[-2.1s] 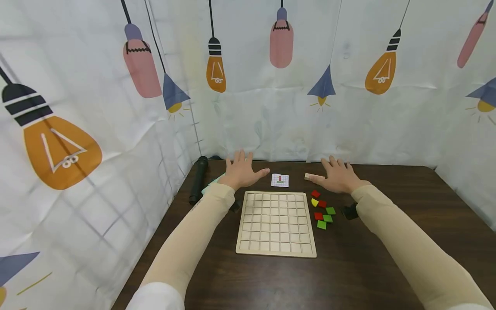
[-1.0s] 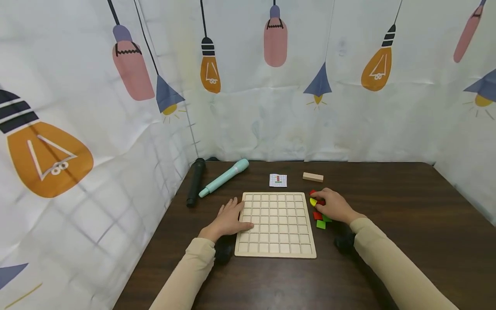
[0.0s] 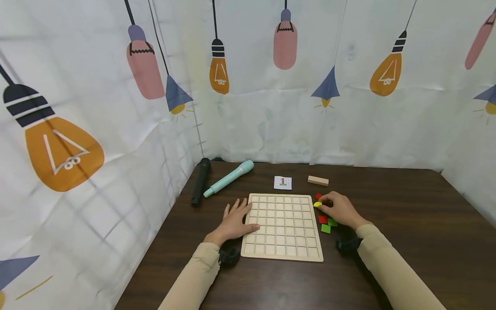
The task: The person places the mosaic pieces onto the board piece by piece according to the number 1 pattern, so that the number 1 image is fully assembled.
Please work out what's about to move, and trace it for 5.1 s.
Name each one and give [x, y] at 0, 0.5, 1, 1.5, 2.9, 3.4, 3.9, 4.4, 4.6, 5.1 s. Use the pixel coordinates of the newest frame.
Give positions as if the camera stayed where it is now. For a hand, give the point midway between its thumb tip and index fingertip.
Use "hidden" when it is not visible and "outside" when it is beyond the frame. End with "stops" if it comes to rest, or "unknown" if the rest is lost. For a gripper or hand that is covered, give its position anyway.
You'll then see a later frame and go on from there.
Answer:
yellow mosaic tile: [318, 204] [310, 203] [303, 202] [286, 207] [273, 205] stops
right hand: [312, 207] [305, 206] [296, 205] [279, 211] [265, 207] [266, 205] [288, 194] [317, 190] [321, 191] [317, 196]

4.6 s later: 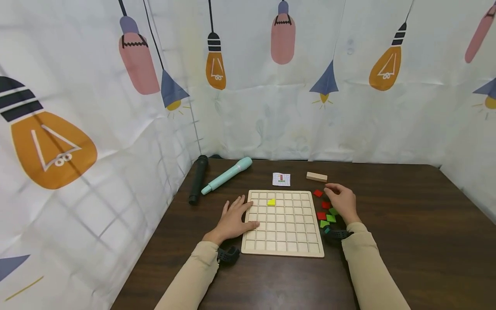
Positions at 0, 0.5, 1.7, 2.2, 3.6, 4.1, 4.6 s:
red square mosaic tile: [318, 193] [318, 192] [309, 189] [293, 199] [280, 202] stops
right hand: [320, 188] [316, 193] [305, 192] [288, 199] [275, 203] stops

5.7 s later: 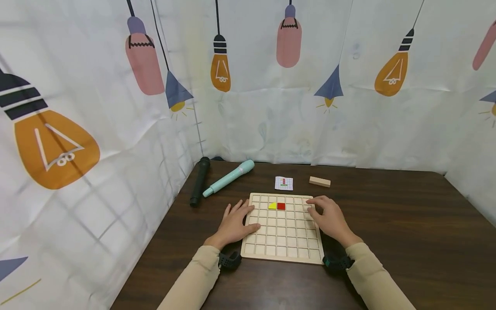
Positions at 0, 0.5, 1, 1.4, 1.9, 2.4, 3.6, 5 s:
red square mosaic tile: [330, 210] [330, 210] [329, 209] [329, 209] [330, 206] [318, 205] [285, 212] [281, 212]
right hand: [301, 207] [326, 208] [325, 211] [325, 212] [325, 208] [312, 208] [277, 214] [274, 215]

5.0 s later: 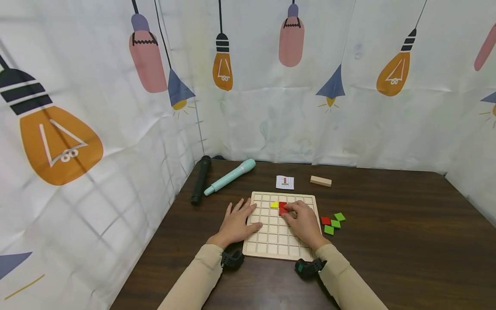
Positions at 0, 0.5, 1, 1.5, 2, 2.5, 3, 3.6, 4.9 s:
red square mosaic tile: [325, 220] [325, 220] [325, 220] [325, 220] [325, 220] [325, 221] [326, 220] [324, 220] [309, 215]
right hand: [275, 214] [276, 214] [280, 215] [301, 218] [318, 221] [323, 221] [318, 222] [319, 221] [302, 217]

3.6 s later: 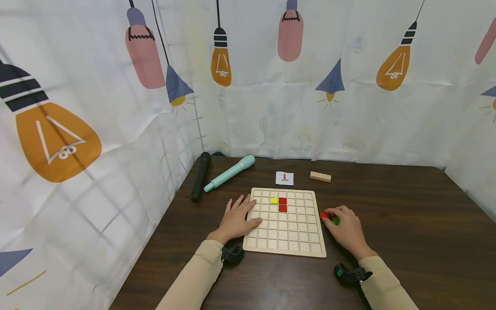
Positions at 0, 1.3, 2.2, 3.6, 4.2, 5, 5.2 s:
red square mosaic tile: [324, 215] [308, 211] [292, 213] [283, 214] stops
right hand: [319, 217] [302, 213] [284, 215] [276, 217] [275, 217] [283, 213] [295, 212]

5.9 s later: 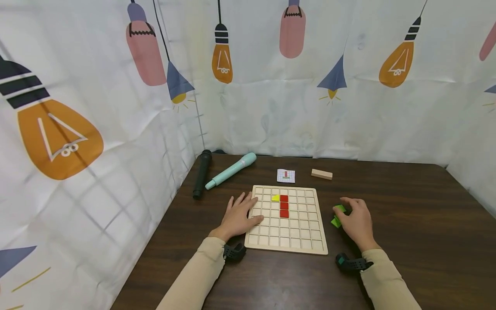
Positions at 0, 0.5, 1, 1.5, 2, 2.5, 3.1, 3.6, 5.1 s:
green square mosaic tile: [339, 208] [340, 208] [341, 208] [340, 208] [333, 202] [313, 207] [293, 215] [287, 217] [274, 219]
right hand: [332, 205] [335, 208] [338, 209] [338, 210] [330, 205] [308, 210] [288, 219] [280, 220] [267, 222]

